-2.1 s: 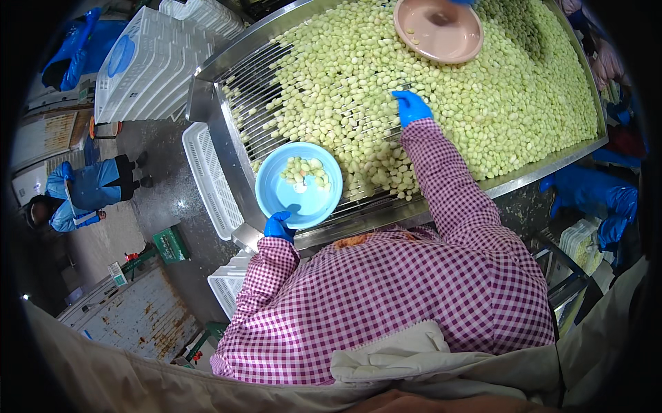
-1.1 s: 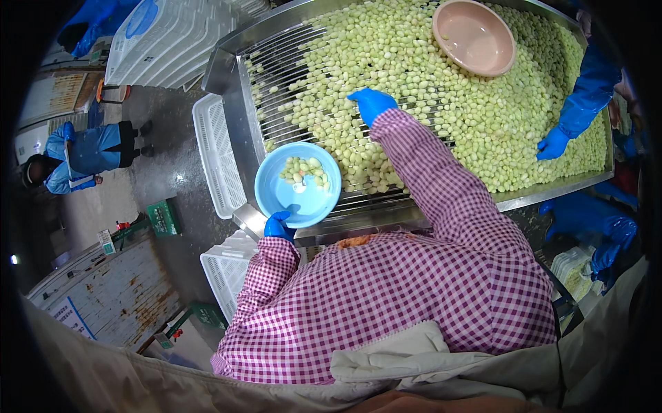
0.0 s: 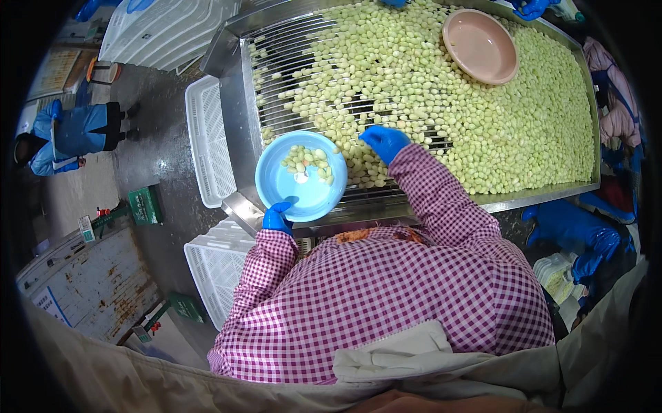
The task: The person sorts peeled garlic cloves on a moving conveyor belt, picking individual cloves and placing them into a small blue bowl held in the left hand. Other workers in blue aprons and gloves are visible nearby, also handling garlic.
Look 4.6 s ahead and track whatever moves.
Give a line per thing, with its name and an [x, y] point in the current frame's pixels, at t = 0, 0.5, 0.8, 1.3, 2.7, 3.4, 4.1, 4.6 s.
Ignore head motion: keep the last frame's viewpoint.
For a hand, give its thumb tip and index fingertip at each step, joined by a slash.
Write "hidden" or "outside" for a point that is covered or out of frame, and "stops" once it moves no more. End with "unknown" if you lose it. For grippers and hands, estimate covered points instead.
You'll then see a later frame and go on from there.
small blue plastic bowl: [301, 176] [302, 164] [311, 164] [322, 163] [328, 168] [324, 168] [343, 171] [354, 172]
left hand: [287, 204]/[284, 193] [291, 193]/[287, 182] [297, 192]/[293, 182] [309, 191]/[303, 179] [309, 193]/[307, 186] [301, 195]/[300, 190] [318, 195]/[315, 188] [334, 192]/[330, 183]
right hand: [366, 143]/[363, 139] [389, 162]/[385, 163] [413, 137]/[411, 139] [430, 137]/[426, 135] [399, 181]/[397, 178] [396, 172]/[393, 171] [409, 146]/[408, 139] [436, 150]/[443, 132]

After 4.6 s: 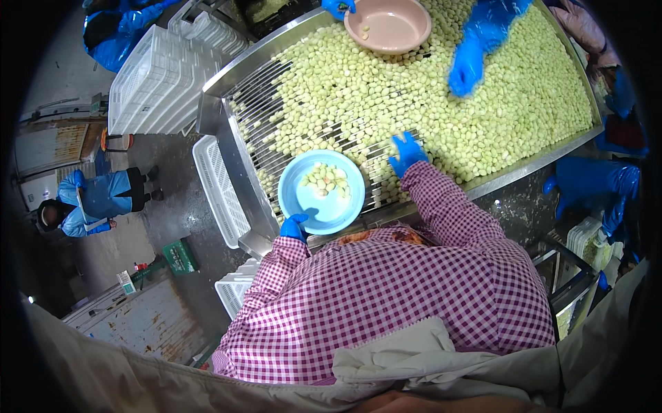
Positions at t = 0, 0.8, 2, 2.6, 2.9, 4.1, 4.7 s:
small blue plastic bowl: [322, 192] [316, 188] [299, 183] [296, 180] [295, 182] [293, 182] [289, 176]
left hand: [305, 213]/[305, 205] [300, 211]/[300, 202] [287, 210]/[289, 198] stops
right hand: [390, 153]/[394, 134] [404, 116]/[405, 109] [357, 107]/[356, 103] [356, 104]/[364, 83] [353, 126]/[356, 109] [364, 122]/[365, 105] [386, 51]/[392, 39]

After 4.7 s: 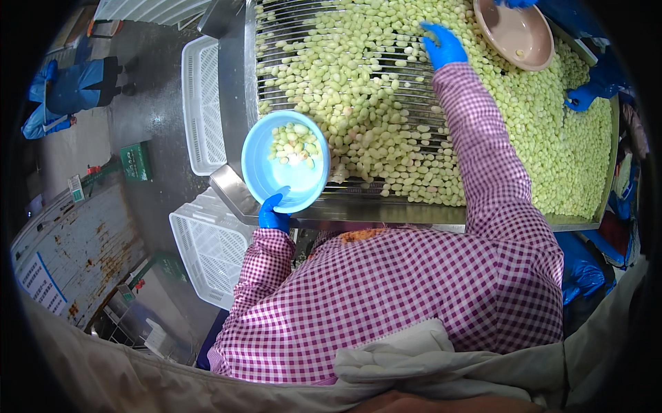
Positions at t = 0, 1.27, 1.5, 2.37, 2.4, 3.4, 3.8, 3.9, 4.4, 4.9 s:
small blue plastic bowl: [286, 162] [294, 186] [312, 191] [297, 175] [297, 174] [300, 175] [288, 175] [280, 175] [279, 181] [234, 219]
left hand: [279, 197]/[279, 185] [285, 220]/[284, 206] [297, 226]/[295, 211] [285, 212]/[279, 198] [285, 211]/[279, 197] [288, 212]/[284, 196] [277, 210]/[271, 196] [274, 211]/[269, 197] [271, 216]/[266, 202] [233, 253]/[233, 239]
right hand: [419, 39]/[427, 28] [389, 12]/[387, 6] [410, 5]/[407, 0] [382, 0]/[383, 5] outside [352, 8]/[354, 10] [304, 75]/[307, 72] [301, 71]/[299, 65] [350, 27]/[348, 23] [349, 65]/[345, 60]

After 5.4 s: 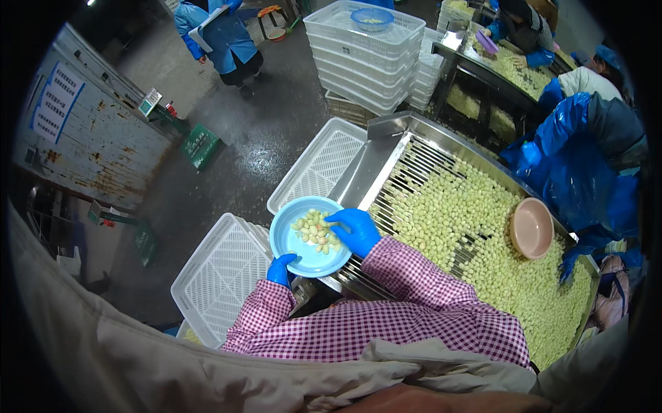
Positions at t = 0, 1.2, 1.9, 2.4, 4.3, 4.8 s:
small blue plastic bowl: [311, 236] [383, 231] [403, 245] [406, 238] [365, 229] [352, 232]
left hand: [293, 256]/[293, 248] [365, 241]/[366, 235] [382, 252]/[383, 245] [384, 245]/[384, 239] [347, 241]/[347, 235] [333, 245]/[332, 238]
right hand: [336, 228]/[333, 219] [484, 282]/[497, 280] [496, 241]/[498, 239] [485, 241]/[485, 242] [456, 219]/[456, 210] [443, 242]/[440, 237]

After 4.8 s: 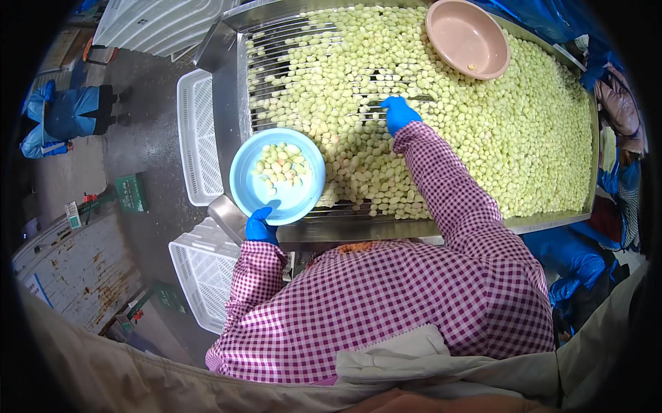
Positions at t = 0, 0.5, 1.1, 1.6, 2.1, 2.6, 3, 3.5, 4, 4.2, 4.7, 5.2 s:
small blue plastic bowl: [277, 177] [280, 201] [312, 201] [336, 203] [345, 194] [358, 189] [358, 182] [364, 181] [361, 180] [352, 179] [360, 181] [362, 184]
left hand: [268, 210]/[264, 198] [270, 232]/[266, 217] [295, 230]/[293, 213] [317, 231]/[315, 213] [326, 224]/[322, 206] [342, 219]/[335, 200] [341, 214]/[334, 196] [348, 212]/[340, 195] [341, 211]/[335, 193] [334, 211]/[328, 192] [342, 214]/[335, 195] [343, 215]/[338, 197]
right hand: [393, 113]/[386, 108] [381, 168]/[385, 167] [375, 176]/[371, 176] [431, 140]/[430, 132] [445, 148]/[438, 141] [433, 137]/[429, 129] [439, 149]/[431, 142] [462, 147]/[460, 141] [464, 147]/[477, 133] [444, 171]/[446, 163] [438, 146]/[435, 144] [459, 127]/[455, 119]

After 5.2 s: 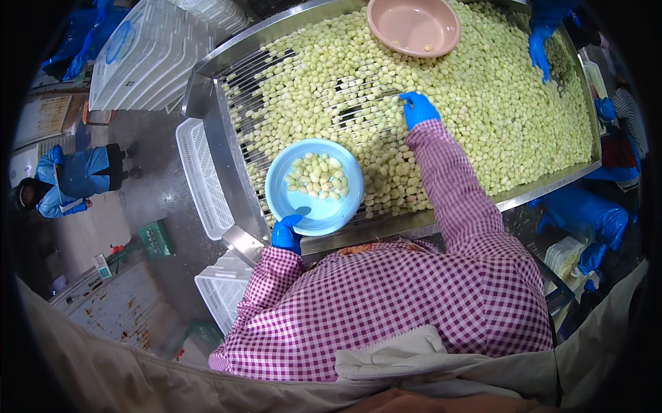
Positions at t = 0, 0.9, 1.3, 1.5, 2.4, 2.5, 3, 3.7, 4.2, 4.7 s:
small blue plastic bowl: [314, 187] [304, 184] [296, 187] [298, 180] [339, 167] [338, 173] [316, 176] [290, 202] [279, 211] [275, 212]
left hand: [298, 217]/[298, 203] [289, 215]/[290, 201] [283, 218]/[283, 203] [286, 212]/[286, 197] [324, 198]/[318, 185] [324, 202]/[318, 189] [304, 210]/[297, 196] [281, 235]/[278, 218] [272, 242]/[269, 225] [267, 244]/[265, 228]
right hand: [400, 109]/[396, 103] [377, 127]/[378, 116] [361, 146]/[364, 126] [389, 109]/[399, 88] [445, 103]/[453, 88] [427, 132]/[430, 110] [421, 117]/[423, 99] [367, 138]/[362, 134] [331, 151]/[333, 143] [320, 164]/[321, 158]

